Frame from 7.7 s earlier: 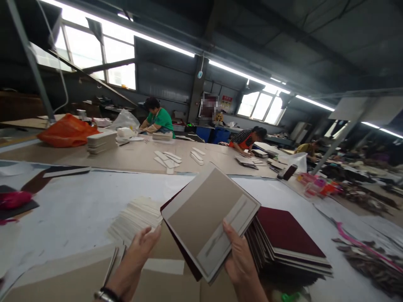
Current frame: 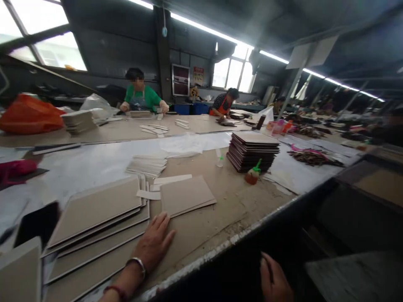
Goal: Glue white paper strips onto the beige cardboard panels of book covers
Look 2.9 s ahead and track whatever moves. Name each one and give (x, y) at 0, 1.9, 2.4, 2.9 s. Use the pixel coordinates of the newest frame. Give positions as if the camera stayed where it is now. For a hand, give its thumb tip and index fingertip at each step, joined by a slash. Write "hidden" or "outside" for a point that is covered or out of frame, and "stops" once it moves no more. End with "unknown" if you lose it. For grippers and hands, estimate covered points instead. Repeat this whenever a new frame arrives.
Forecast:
glue bottle with green nozzle: (253, 175) hidden (155, 224) (114, 213)
left hand: (172, 232)/(170, 218) (64, 233)/(52, 231) (76, 223)/(64, 228) (78, 222)/(59, 229)

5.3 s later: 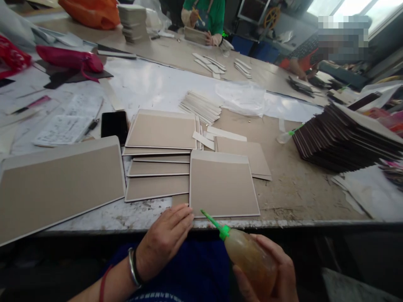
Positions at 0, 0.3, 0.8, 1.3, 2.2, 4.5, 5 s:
glue bottle with green nozzle: hidden (237, 255) (236, 253) (239, 251) (264, 251) hidden hidden
beige cardboard panel with white edges: (222, 185) (221, 183) (221, 184) (221, 184) (220, 185) (282, 179) (282, 179)
left hand: (186, 226)/(196, 218) (184, 224)/(194, 216) (184, 223)/(195, 216) (184, 223)/(195, 217) (184, 225)/(196, 218) (202, 151)/(200, 150) (146, 136)/(131, 135)

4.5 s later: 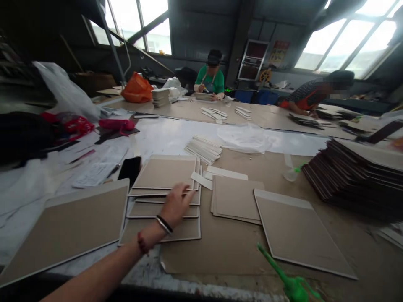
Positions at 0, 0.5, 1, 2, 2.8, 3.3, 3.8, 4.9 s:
glue bottle with green nozzle: hidden hidden hidden (200, 189) outside outside outside outside
beige cardboard panel with white edges: (165, 173) (165, 173) (163, 172) (153, 172) (193, 241) (195, 239) stops
left hand: (194, 193)/(193, 192) (151, 178)/(140, 177) (148, 179)/(141, 179) (130, 178)/(137, 178) (176, 264)/(173, 274) (176, 267)/(173, 276) (178, 267)/(174, 278) (181, 266)/(178, 277)

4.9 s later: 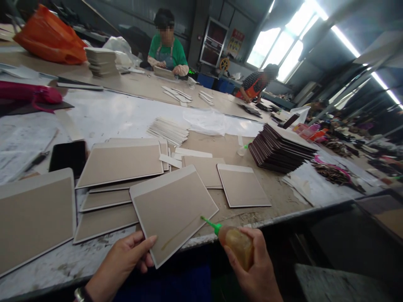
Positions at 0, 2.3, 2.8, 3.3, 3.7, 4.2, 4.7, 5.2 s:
glue bottle with green nozzle: (237, 246) hidden hidden (228, 235) (219, 259) (237, 227) (240, 222) (231, 237)
beige cardboard panel with white edges: (173, 211) (204, 146) stops
beige cardboard panel with white edges: (123, 163) (123, 163) (120, 159) (135, 181) (169, 210) (165, 210) stops
left hand: (160, 233)/(158, 245) (93, 169)/(88, 176) (90, 167)/(84, 171) (99, 218)/(110, 199) (152, 233)/(154, 235) (154, 232)/(152, 243) stops

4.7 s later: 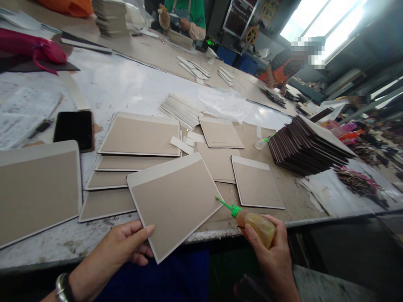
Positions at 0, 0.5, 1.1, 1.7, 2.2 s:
glue bottle with green nozzle: (256, 228) (246, 244) (244, 252) (217, 282) (228, 274)
right hand: (249, 225)/(261, 218) (241, 243)/(251, 232) (238, 249)/(249, 236) (209, 285)/(223, 257) (220, 274)/(233, 252)

